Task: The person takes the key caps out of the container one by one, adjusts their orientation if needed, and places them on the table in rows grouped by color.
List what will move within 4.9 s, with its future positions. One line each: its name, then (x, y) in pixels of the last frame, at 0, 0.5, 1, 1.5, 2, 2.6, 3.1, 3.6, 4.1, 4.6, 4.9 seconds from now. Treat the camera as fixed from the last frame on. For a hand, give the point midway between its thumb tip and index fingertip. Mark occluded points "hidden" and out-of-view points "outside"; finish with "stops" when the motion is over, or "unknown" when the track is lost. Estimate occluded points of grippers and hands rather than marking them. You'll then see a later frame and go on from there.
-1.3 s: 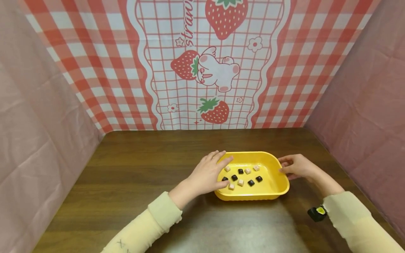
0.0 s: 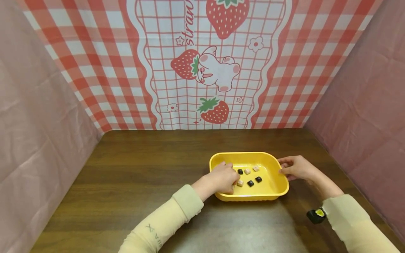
pale pink keycap: hidden hidden hidden (208, 158) (195, 159) (195, 162) hidden hidden hidden hidden (192, 162)
left hand: (235, 187) (238, 181) (231, 170) (211, 159) (199, 160) (198, 162) (197, 162) (197, 158) (205, 152) (225, 157) (238, 164)

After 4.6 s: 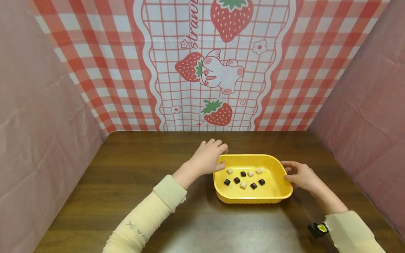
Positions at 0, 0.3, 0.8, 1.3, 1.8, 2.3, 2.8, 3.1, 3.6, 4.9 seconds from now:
pale pink keycap: (243, 186) (243, 186) (243, 186) (243, 181) (243, 176) (227, 160) (206, 154) (194, 155) (188, 160) hidden
left hand: (229, 158) (241, 166) (250, 180) (248, 184) (245, 175) (229, 160) (208, 155) (197, 155) (191, 160) (213, 157)

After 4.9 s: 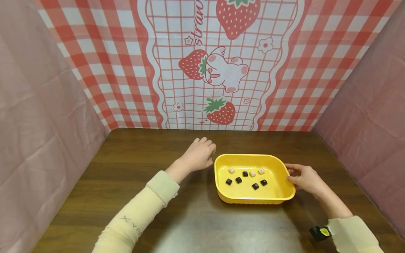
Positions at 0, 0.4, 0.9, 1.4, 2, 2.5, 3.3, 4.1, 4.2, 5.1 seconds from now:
pale pink keycap: (232, 171) (232, 171) hidden hidden hidden hidden (214, 158) (187, 155) (185, 155) (181, 160)
left hand: (215, 156) (233, 161) (241, 166) (239, 168) (239, 168) (235, 164) (216, 156) (190, 155) (188, 155) (185, 159)

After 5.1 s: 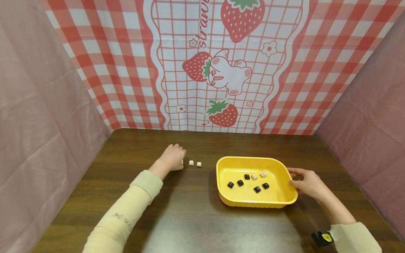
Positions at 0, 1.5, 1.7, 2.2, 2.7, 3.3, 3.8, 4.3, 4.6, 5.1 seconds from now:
left hand: (187, 160) (195, 154) (202, 153) (224, 153) (248, 163) (259, 174) stops

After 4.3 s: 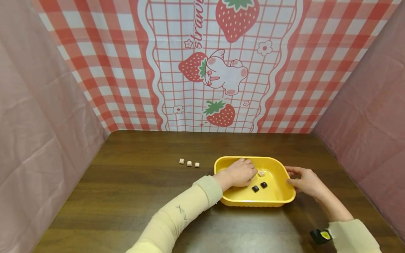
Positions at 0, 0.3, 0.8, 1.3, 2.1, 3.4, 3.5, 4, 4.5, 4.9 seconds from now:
pale pink keycap: (252, 177) (252, 177) (252, 177) (237, 168) (211, 152) (174, 159) (174, 160) (173, 162) (173, 162) hidden
left hand: (257, 176) (256, 175) (256, 174) (244, 167) (213, 153) (177, 159) (177, 160) (176, 162) (177, 162) (184, 158)

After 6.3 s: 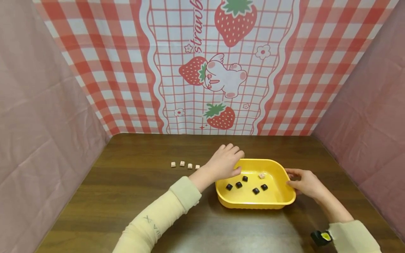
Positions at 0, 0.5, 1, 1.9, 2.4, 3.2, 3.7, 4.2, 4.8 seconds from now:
pale pink keycap: (261, 176) (261, 176) (261, 176) hidden hidden hidden hidden hidden (249, 157)
left hand: (245, 162) (264, 167) (271, 168) (269, 174) (269, 174) (269, 175) (263, 174) (260, 169) (250, 158)

